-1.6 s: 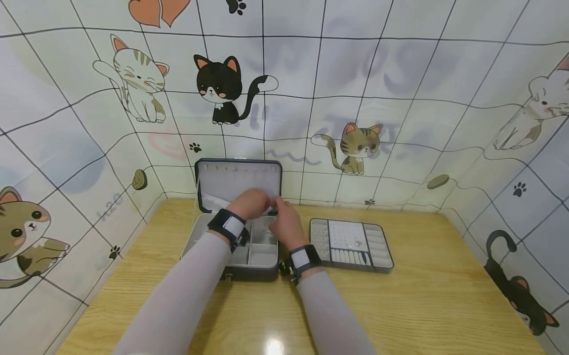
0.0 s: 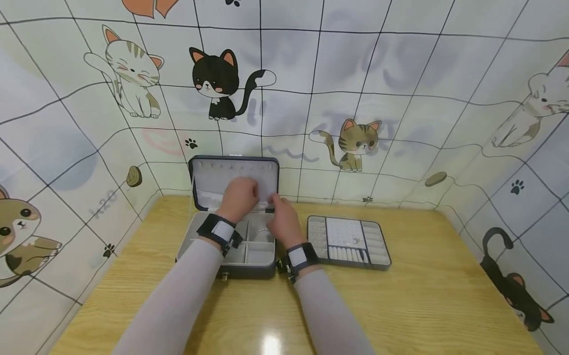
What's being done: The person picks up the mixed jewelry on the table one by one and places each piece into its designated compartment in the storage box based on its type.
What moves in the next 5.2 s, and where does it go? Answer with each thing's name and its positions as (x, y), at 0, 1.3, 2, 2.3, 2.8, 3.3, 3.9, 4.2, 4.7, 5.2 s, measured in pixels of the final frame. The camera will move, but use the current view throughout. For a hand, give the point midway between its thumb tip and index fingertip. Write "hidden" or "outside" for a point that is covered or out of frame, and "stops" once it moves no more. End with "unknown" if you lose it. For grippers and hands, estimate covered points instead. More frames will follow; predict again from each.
left hand: (258, 195) (261, 204) (229, 186) (232, 191) (234, 223) (225, 225) (236, 232) (241, 235) (249, 211) (256, 195)
right hand: (274, 212) (261, 206) (271, 216) (273, 218) (275, 205) (292, 196) (292, 186) (291, 183) (285, 183) (278, 187)

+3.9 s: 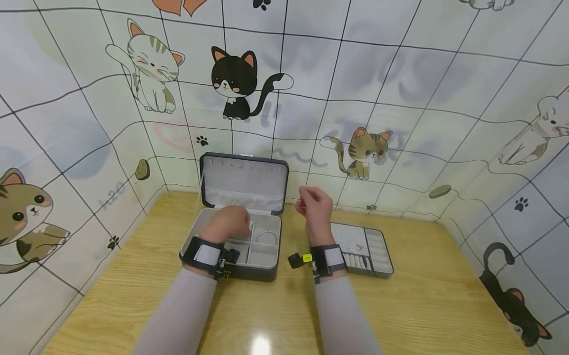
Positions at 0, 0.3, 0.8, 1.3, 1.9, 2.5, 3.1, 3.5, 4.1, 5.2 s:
left hand: (244, 232) (248, 234) (257, 211) (265, 196) (260, 201) (259, 206) (259, 215) (259, 218) stops
right hand: (303, 189) (301, 186) (297, 185) (289, 189) (292, 188) (286, 155) (279, 142) (277, 139) (268, 162) (271, 169)

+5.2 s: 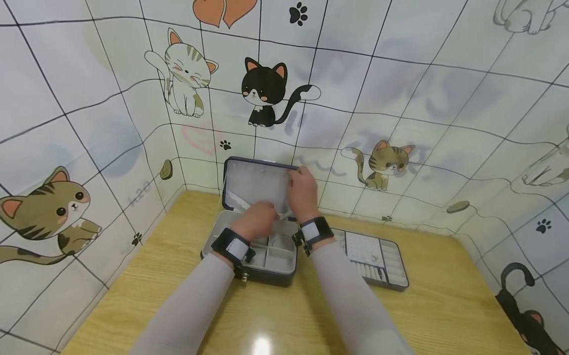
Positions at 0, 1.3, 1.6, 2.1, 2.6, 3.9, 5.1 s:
gray compartment jewelry tray: (365, 257) (365, 257) (365, 257) (365, 257) (365, 257) (365, 256) (368, 243)
left hand: (276, 226) (278, 208) (279, 209) (281, 215) (324, 230) unknown
right hand: (292, 175) (325, 226) (323, 231) (350, 232) (401, 240) (411, 266) (411, 250)

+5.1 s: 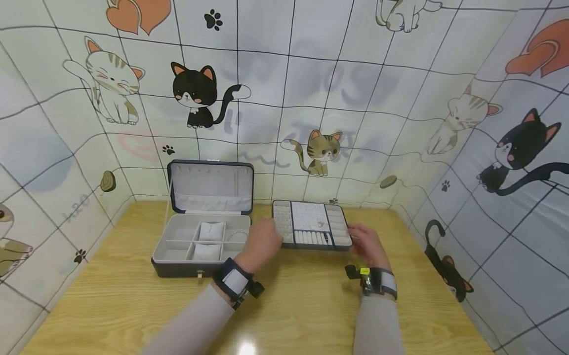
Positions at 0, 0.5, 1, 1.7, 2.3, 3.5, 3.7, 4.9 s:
gray compartment jewelry tray: (311, 225) (295, 222) (279, 220) (262, 223) (247, 226) (225, 227) (223, 227) (213, 231)
left hand: (278, 237) (259, 234) (242, 235) (224, 239) (209, 240) (185, 241) (182, 241) (172, 246)
right hand: (349, 227) (333, 225) (318, 223) (304, 224) (290, 226) (270, 230) (268, 231) (258, 234)

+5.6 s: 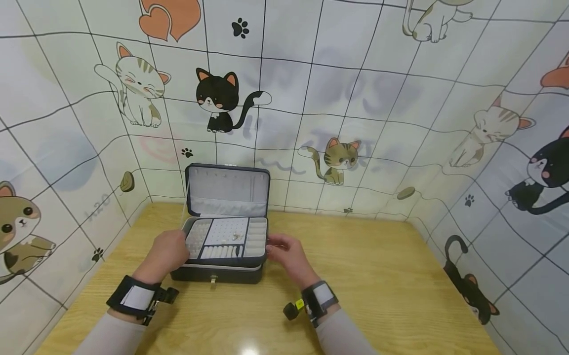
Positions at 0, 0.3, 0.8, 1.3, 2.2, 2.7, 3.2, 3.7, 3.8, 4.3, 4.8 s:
left hand: (185, 252) (180, 249) (179, 249) (182, 250) (184, 241) (187, 209) (188, 202) (186, 202) (186, 201) (183, 199) (187, 207)
right hand: (269, 243) (267, 245) (259, 249) (260, 250) (263, 238) (272, 217) (270, 214) (270, 214) stops

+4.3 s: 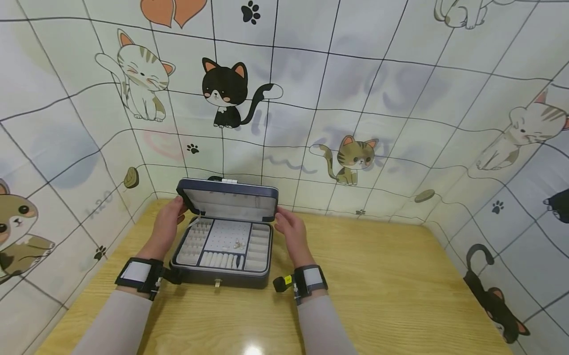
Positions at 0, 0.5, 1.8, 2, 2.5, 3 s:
navy jewelry box with hinged lid: (225, 232) (225, 236) (222, 247) stops
left hand: (187, 198) (192, 207) (189, 224) (190, 227) (191, 242) (190, 242)
right hand: (280, 210) (280, 211) (271, 231) (269, 235) (266, 248) (267, 250)

